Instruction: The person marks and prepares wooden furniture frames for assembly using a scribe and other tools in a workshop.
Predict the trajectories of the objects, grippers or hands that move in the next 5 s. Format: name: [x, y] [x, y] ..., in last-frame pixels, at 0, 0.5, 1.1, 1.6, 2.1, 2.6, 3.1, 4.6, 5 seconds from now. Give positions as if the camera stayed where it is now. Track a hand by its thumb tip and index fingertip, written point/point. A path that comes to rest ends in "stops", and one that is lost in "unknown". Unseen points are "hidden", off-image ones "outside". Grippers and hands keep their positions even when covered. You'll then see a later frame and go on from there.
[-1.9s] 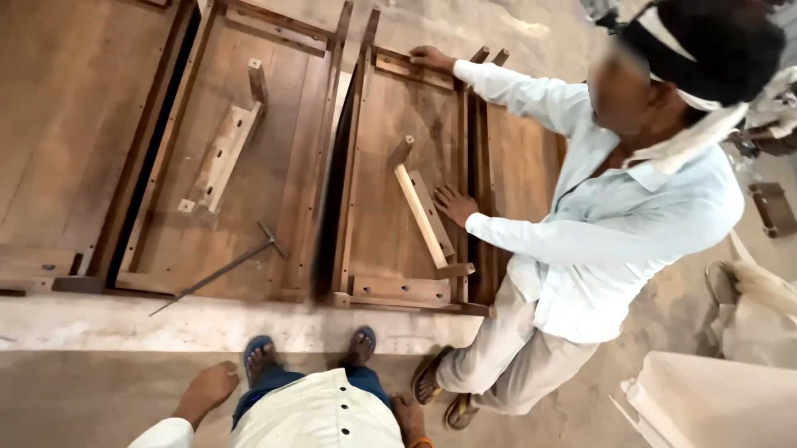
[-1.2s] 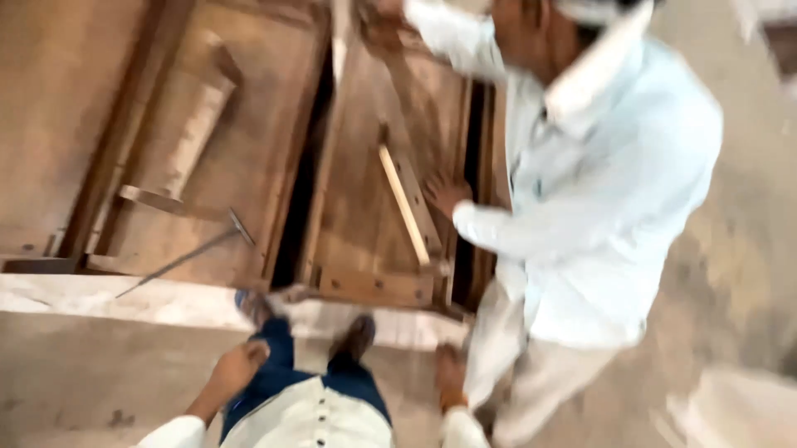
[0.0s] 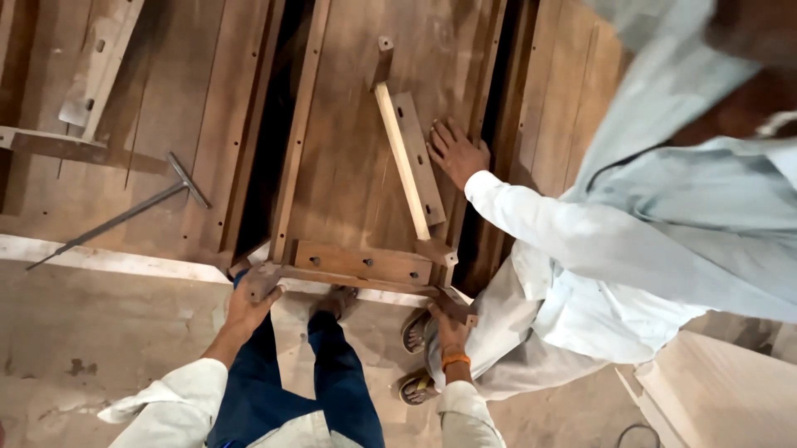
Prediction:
left hand: [285, 288]/[264, 263] [280, 293]/[264, 271] [287, 289]/[264, 272] [289, 282]/[282, 275] [286, 284]/[277, 275] [264, 286]/[262, 277] [269, 287]/[261, 271] [291, 287]/[273, 271] [254, 282]/[255, 272]
right hand: [431, 301]/[440, 290] [435, 309]/[441, 306] [432, 303]/[435, 296] [431, 302]/[438, 296] [430, 299]/[437, 293] [435, 307]/[452, 299] [433, 310]/[446, 301] [435, 299]/[443, 308] [441, 308]/[455, 300]

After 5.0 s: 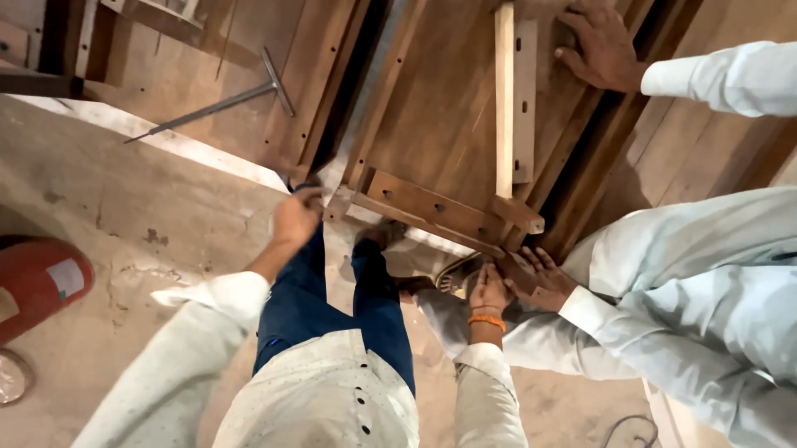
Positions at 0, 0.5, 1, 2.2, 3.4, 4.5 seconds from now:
metal T-handle wrench: [212, 109] [215, 103] [214, 156] [497, 325] [452, 260] [430, 251]
left hand: [317, 200]/[320, 189] [220, 119]/[214, 82] [213, 174]/[207, 165] [421, 223]/[424, 231] [421, 221]/[421, 232] [425, 221]/[422, 221]
right hand: [491, 267]/[508, 263] [484, 284]/[493, 275] [415, 280]/[418, 268] [530, 383]/[533, 370] [495, 315]/[485, 286] [484, 301]/[468, 272]

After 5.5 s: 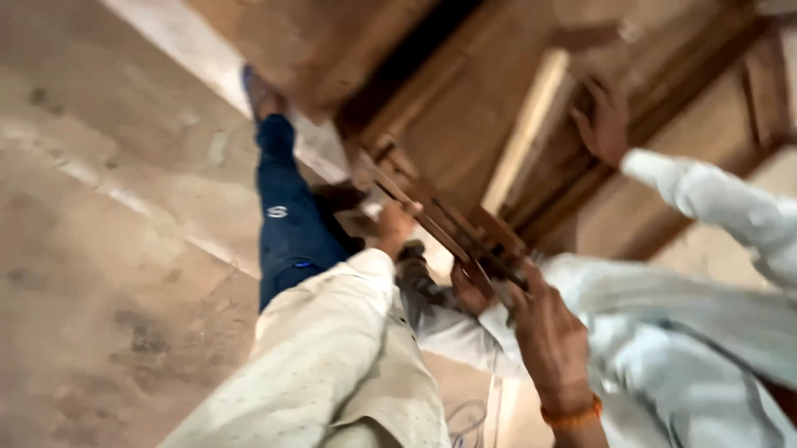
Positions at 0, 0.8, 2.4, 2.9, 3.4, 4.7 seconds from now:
metal T-handle wrench: [479, 249] [474, 249] hidden hidden hidden [521, 269]
dark wooden leg frame: [426, 212] [412, 223] [467, 357] [461, 376] [451, 343] [480, 242]
left hand: [421, 206]/[412, 214] [385, 177]/[353, 168] [443, 299]/[448, 282] [441, 357]/[447, 325] [418, 295]/[426, 275] [391, 174]/[367, 161]

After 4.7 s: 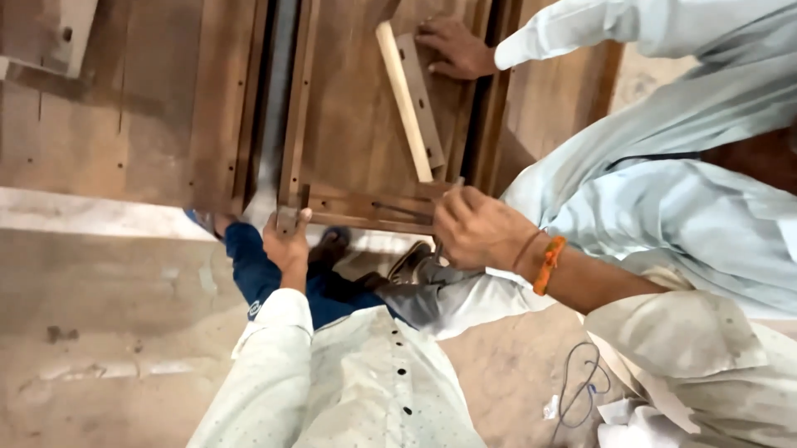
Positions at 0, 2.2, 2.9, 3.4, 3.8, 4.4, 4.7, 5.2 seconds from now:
metal T-handle wrench: [417, 214] [429, 229] [426, 236] [425, 221] [479, 260] [490, 292] [485, 282] [491, 222]
left hand: [310, 210]/[288, 214] [304, 221]/[291, 209] [250, 246]/[232, 239] [219, 268]/[208, 260] [183, 261]/[173, 252] [234, 242]/[223, 231] [231, 250]/[219, 240] [227, 236]/[214, 226]
right hand: [451, 242]/[451, 214] [433, 239]/[448, 232] [426, 231]/[437, 233] [447, 237]/[435, 225] [479, 278]/[491, 271] [481, 292]/[484, 294] [480, 291]/[487, 288] [476, 250]/[506, 214]

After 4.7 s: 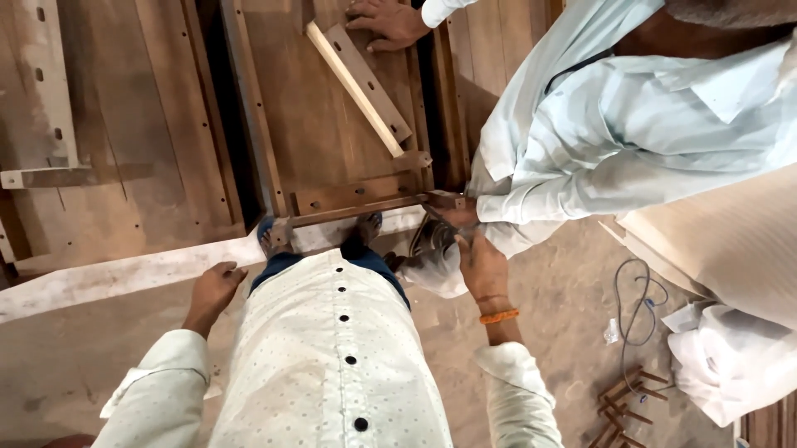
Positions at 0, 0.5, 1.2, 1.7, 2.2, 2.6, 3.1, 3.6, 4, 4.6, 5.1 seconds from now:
metal T-handle wrench: [463, 231] [434, 177] [451, 188] [468, 192] [458, 193] [455, 185] [466, 194] [459, 195] [453, 191] [447, 180] [461, 183]
left hand: [245, 269]/[235, 263] [237, 258]/[226, 253] [229, 263]/[218, 259] [238, 268]/[229, 264] [233, 272]/[223, 268] [241, 269]/[230, 264] [247, 268]/[236, 261] [239, 265]/[230, 261] [236, 264]/[227, 262] [231, 269]/[222, 266] [231, 270]/[222, 264]
right hand: [460, 240]/[467, 236] [430, 207]/[444, 166] [458, 198]/[454, 178] [461, 209]/[458, 190] [460, 205]/[456, 183] [462, 203]/[466, 183] [461, 212]/[460, 193] [460, 217]/[458, 190] [464, 187]/[470, 172] [455, 199]/[463, 168] [469, 199]/[453, 176]

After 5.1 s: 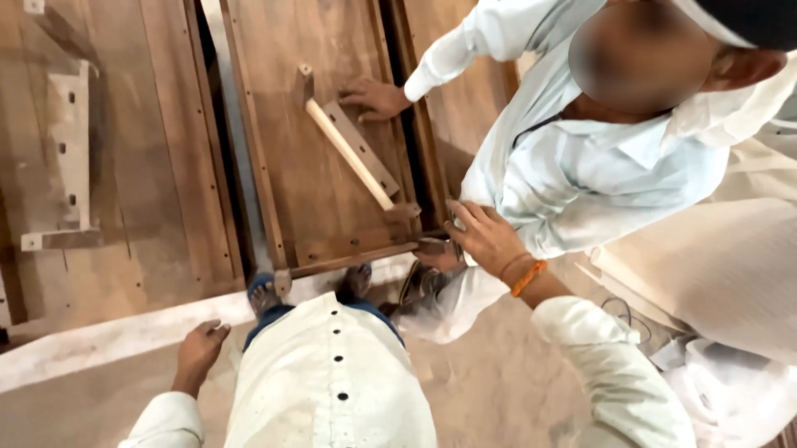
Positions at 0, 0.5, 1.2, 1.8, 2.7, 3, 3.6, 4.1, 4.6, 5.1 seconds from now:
metal T-handle wrench: [453, 227] [458, 238] [448, 238] [449, 243] [426, 223] [428, 237] [428, 238] [426, 234] [436, 225] [441, 223]
left hand: [228, 326]/[218, 322] [232, 330]/[223, 326] [225, 339]/[215, 334] [225, 331]/[215, 323] [224, 342]/[217, 334] [235, 334]/[227, 327] [224, 340]/[216, 335] stops
right hand: [462, 240]/[446, 221] [451, 230]/[468, 204] [456, 245]/[447, 236] [442, 245]/[461, 241] [443, 246]/[433, 227] [433, 253]/[442, 249] [420, 258]/[429, 240] [429, 256]/[419, 232] [437, 256]/[438, 223] [433, 226]/[432, 215]

